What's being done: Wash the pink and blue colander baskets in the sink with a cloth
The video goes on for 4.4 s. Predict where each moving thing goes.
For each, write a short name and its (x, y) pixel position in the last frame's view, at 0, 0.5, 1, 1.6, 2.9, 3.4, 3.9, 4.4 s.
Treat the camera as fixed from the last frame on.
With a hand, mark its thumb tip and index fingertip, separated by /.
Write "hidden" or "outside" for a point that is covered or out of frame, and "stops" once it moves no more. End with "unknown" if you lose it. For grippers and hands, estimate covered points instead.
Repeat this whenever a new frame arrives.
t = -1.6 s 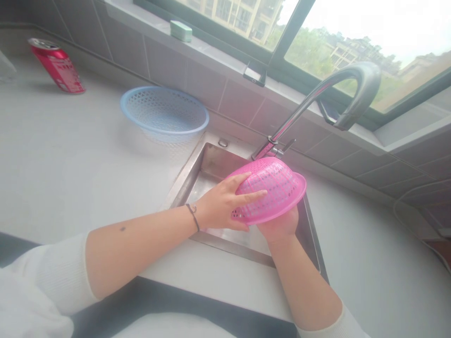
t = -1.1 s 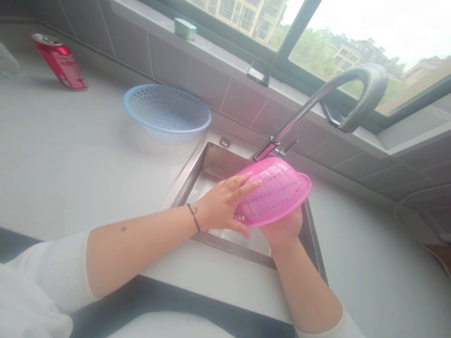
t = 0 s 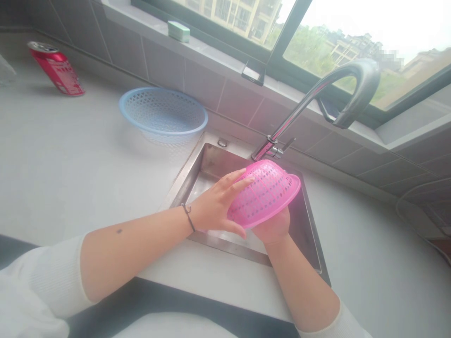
pink plastic colander basket: (264, 192) (261, 190) (262, 192) (257, 189) (273, 192) (260, 189) (261, 189) (270, 192)
white cloth with blue stripes: (264, 195) (257, 195) (264, 195) (252, 194) (274, 194) (256, 194) (256, 193) (268, 198)
left hand: (243, 241)/(254, 178) (247, 230)/(255, 182) (246, 233)/(257, 187) (248, 228)/(253, 179) (237, 228)/(254, 182) (248, 234)/(255, 184) (252, 230)/(257, 189) (244, 230)/(257, 185)
right hand: (283, 184)/(258, 172) (270, 185)/(251, 174) (281, 184)/(259, 175) (260, 189)/(247, 176) (303, 185)/(279, 172) (270, 188)/(251, 175) (268, 188)/(252, 174) (296, 184)/(267, 172)

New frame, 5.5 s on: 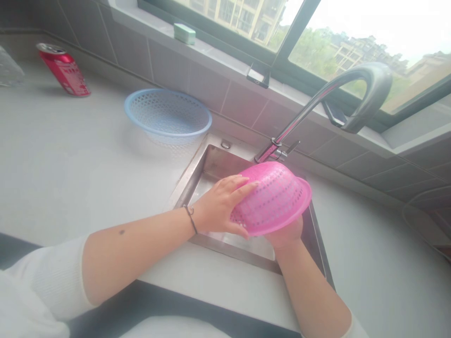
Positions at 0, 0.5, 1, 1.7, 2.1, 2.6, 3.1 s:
pink plastic colander basket: (271, 197) (263, 194) (275, 200) (260, 195) (257, 195) (257, 199) (260, 194)
white cloth with blue stripes: (272, 199) (258, 200) (275, 203) (254, 200) stops
left hand: (249, 241)/(259, 184) (246, 238)/(254, 174) (243, 233)/(261, 186) (249, 226)/(251, 169) (252, 223)/(245, 167) (252, 228)/(243, 171) (251, 221)/(250, 169)
right hand: (297, 188)/(270, 176) (268, 195)/(252, 180) (298, 190)/(270, 177) (258, 200)/(248, 180) (258, 194)/(244, 178) (269, 191)/(247, 178) (261, 195)/(246, 181)

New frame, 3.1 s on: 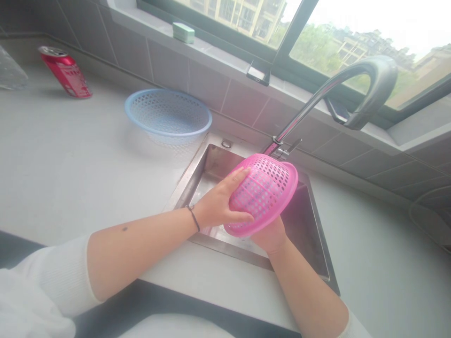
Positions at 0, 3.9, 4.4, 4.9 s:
pink plastic colander basket: (261, 193) (270, 192) (266, 196) (271, 203)
white cloth with blue stripes: (255, 198) hidden hidden (272, 205)
left hand: (252, 221)/(251, 168) (257, 236)/(265, 203) (249, 228)/(261, 190) (247, 235)/(259, 179)

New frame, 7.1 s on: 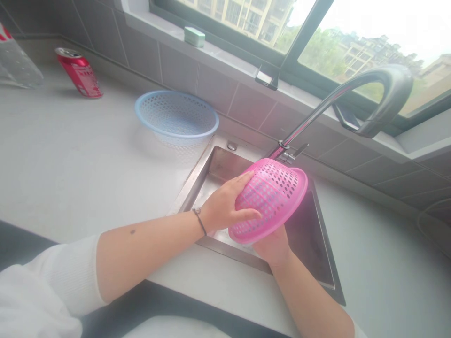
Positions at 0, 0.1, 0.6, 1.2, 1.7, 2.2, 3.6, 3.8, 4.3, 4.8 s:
pink plastic colander basket: (268, 199) (268, 200) (268, 200) (279, 199) (278, 197) (272, 195) stops
white cloth with blue stripes: (261, 203) (262, 202) (261, 202) (277, 202) (273, 200) (264, 202) (261, 203) (262, 203) stops
left hand: (265, 220)/(257, 173) (264, 220)/(258, 173) (264, 219)/(255, 174) (258, 235)/(258, 174) (255, 231)/(256, 174) stops
right hand: (270, 204)/(255, 187) (274, 201)/(256, 186) (268, 202)/(254, 185) (301, 198)/(271, 182) (291, 195)/(267, 180) (266, 203)/(257, 183) (273, 200)/(256, 185) (273, 200)/(257, 183) (275, 200)/(256, 186) (277, 199)/(258, 185)

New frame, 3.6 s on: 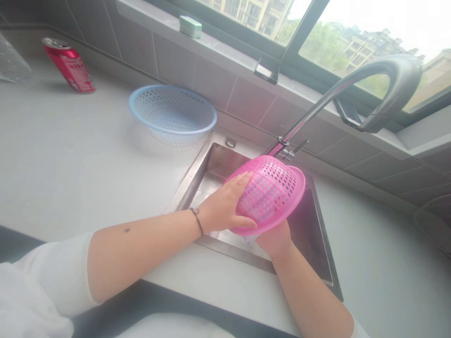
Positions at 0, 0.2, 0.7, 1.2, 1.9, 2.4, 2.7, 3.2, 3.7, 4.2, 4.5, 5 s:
pink plastic colander basket: (267, 195) (268, 195) (269, 195) (270, 195) (267, 194) (263, 198) (271, 200) (262, 193) (270, 200) (259, 200) (265, 200) (270, 203)
white cloth with blue stripes: (260, 201) (261, 201) (262, 200) (264, 199) (260, 199) (261, 201) (270, 201) (256, 198) (271, 201) (257, 204) (264, 201) (272, 203)
left hand: (254, 226)/(253, 173) (254, 226)/(253, 172) (256, 226)/(253, 172) (256, 227)/(254, 172) (258, 227)/(254, 172) (259, 226)/(252, 171) (254, 228)/(258, 175) (258, 215)/(249, 166) (255, 230)/(257, 175) (257, 213)/(247, 166) (257, 225)/(255, 171) (254, 228)/(256, 175)
right hand: (272, 197)/(255, 182) (272, 197)/(256, 181) (275, 197)/(254, 183) (276, 197)/(257, 182) (271, 197)/(256, 181) (279, 192)/(258, 180) (292, 190)/(267, 178) (261, 195)/(246, 179) (288, 190)/(264, 179) (274, 192)/(249, 181) (277, 193)/(255, 181) (289, 190)/(261, 180)

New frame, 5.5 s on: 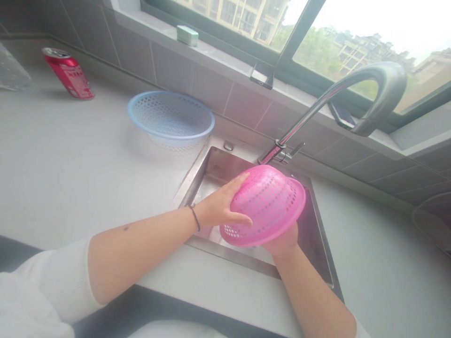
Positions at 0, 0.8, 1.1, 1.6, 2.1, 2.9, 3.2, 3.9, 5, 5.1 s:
white cloth with blue stripes: (266, 205) (254, 203) (271, 204) (269, 203) (270, 201) (254, 205) (263, 204) (261, 206) (271, 206) (258, 202)
left hand: (254, 229)/(252, 173) (256, 217)/(248, 171) (255, 228)/(253, 175) (257, 228)/(254, 175) (255, 226)/(254, 178) (257, 218)/(247, 172) (257, 224)/(251, 174) (256, 219)/(251, 173) (253, 231)/(251, 176) (254, 231)/(247, 171)
right hand: (285, 194)/(258, 183) (265, 196)/(248, 183) (292, 193)/(263, 180) (290, 194)/(262, 182) (288, 193)/(263, 181) (267, 199)/(247, 187) (275, 197)/(252, 186) (276, 197)/(253, 185) (286, 194)/(258, 183) (273, 196)/(252, 183)

